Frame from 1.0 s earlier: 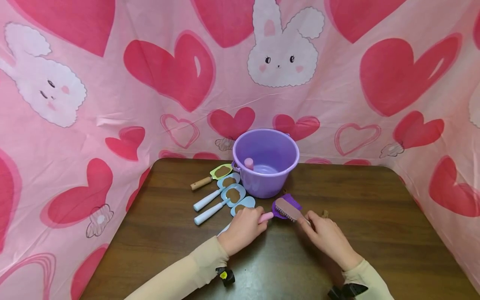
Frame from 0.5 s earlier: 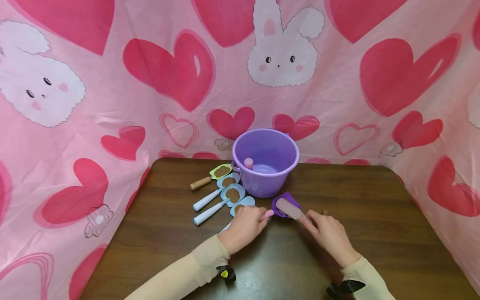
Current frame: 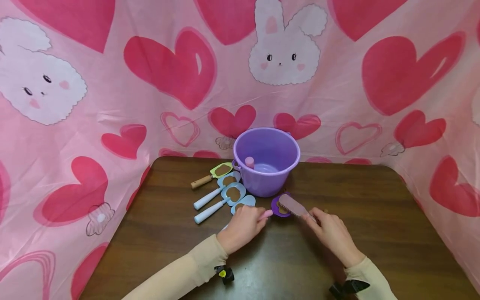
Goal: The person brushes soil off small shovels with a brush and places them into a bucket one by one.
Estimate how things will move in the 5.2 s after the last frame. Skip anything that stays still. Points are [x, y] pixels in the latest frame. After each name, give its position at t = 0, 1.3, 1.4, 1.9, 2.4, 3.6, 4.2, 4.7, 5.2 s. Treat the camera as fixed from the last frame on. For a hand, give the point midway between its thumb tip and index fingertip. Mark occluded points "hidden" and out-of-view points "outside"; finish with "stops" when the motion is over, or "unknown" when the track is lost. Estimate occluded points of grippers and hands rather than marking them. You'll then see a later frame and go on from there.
right hand: [309, 223] [305, 218] [306, 217] [300, 223] [301, 216] [305, 217] stops

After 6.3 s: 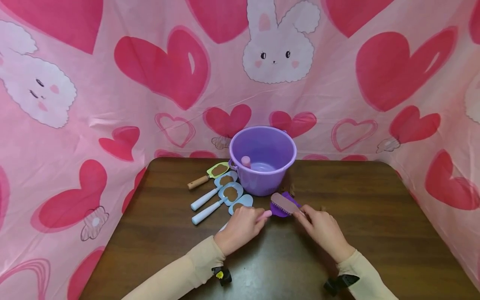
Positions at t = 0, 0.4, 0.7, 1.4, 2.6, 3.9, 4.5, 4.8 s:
pink scrubbing brush: [289, 208] [298, 205] [291, 207] [304, 200] [299, 215] [298, 216] [296, 214] [296, 212]
right hand: [300, 218] [307, 217] [302, 219] [312, 209] [300, 224] stops

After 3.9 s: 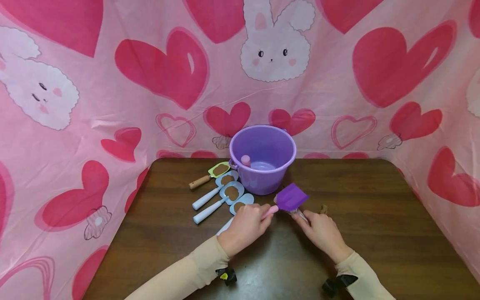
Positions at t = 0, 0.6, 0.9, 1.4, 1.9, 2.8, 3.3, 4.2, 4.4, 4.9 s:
pink scrubbing brush: [299, 214] [296, 212] [296, 210] [306, 202] [303, 208] [304, 210] [303, 207] stops
right hand: [302, 223] [301, 222] [302, 221] [308, 213] [305, 218] [307, 218] [305, 217] [312, 215] stops

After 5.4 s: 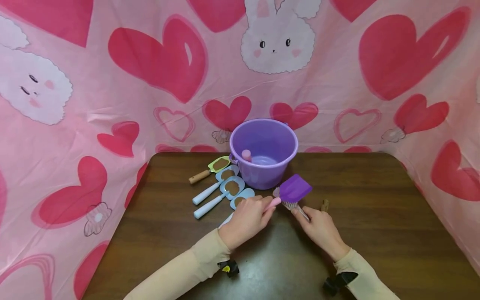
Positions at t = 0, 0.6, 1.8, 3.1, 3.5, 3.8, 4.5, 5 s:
pink scrubbing brush: [295, 208] [311, 196] [301, 206] [304, 205] [311, 202] [312, 202] [314, 196] [300, 207]
right hand: [303, 218] [316, 212] [306, 216] [305, 218] [313, 215] [314, 216] [319, 213] [306, 220]

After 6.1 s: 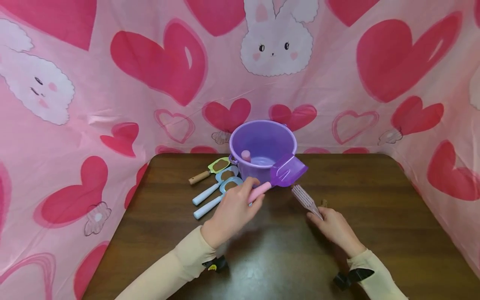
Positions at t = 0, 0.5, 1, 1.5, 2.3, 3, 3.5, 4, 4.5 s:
purple shovel with pink handle: [273, 182] [258, 162] [256, 159] [259, 160] [250, 159] stops
pink scrubbing brush: [307, 201] [304, 205] [303, 206] [302, 208] [297, 212] [295, 209] [294, 206] stops
left hand: [261, 192] [249, 169] [246, 161] [257, 156] [251, 169] [233, 210] [228, 226] [226, 223] [229, 220]
right hand: [312, 220] [311, 223] [310, 224] [308, 225] [305, 230] [303, 229] [300, 228] [307, 226] [307, 219]

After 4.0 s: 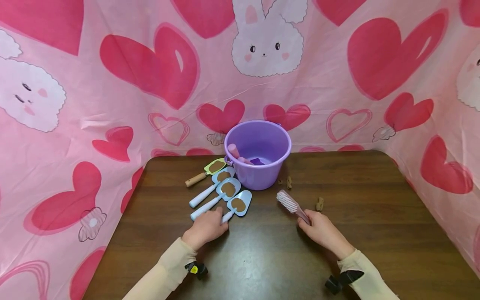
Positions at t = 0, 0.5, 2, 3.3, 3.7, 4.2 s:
pink scrubbing brush: [292, 205] [290, 204] [283, 202] [284, 199] [283, 201] [289, 196]
light blue shovel with white handle: [233, 212] [236, 210] [264, 203] [267, 202] [266, 203] [262, 202]
left hand: [222, 224] [225, 221] [256, 213] [260, 213] [259, 213] [256, 214]
right hand: [303, 224] [303, 218] [292, 217] [294, 214] [292, 216] [299, 213]

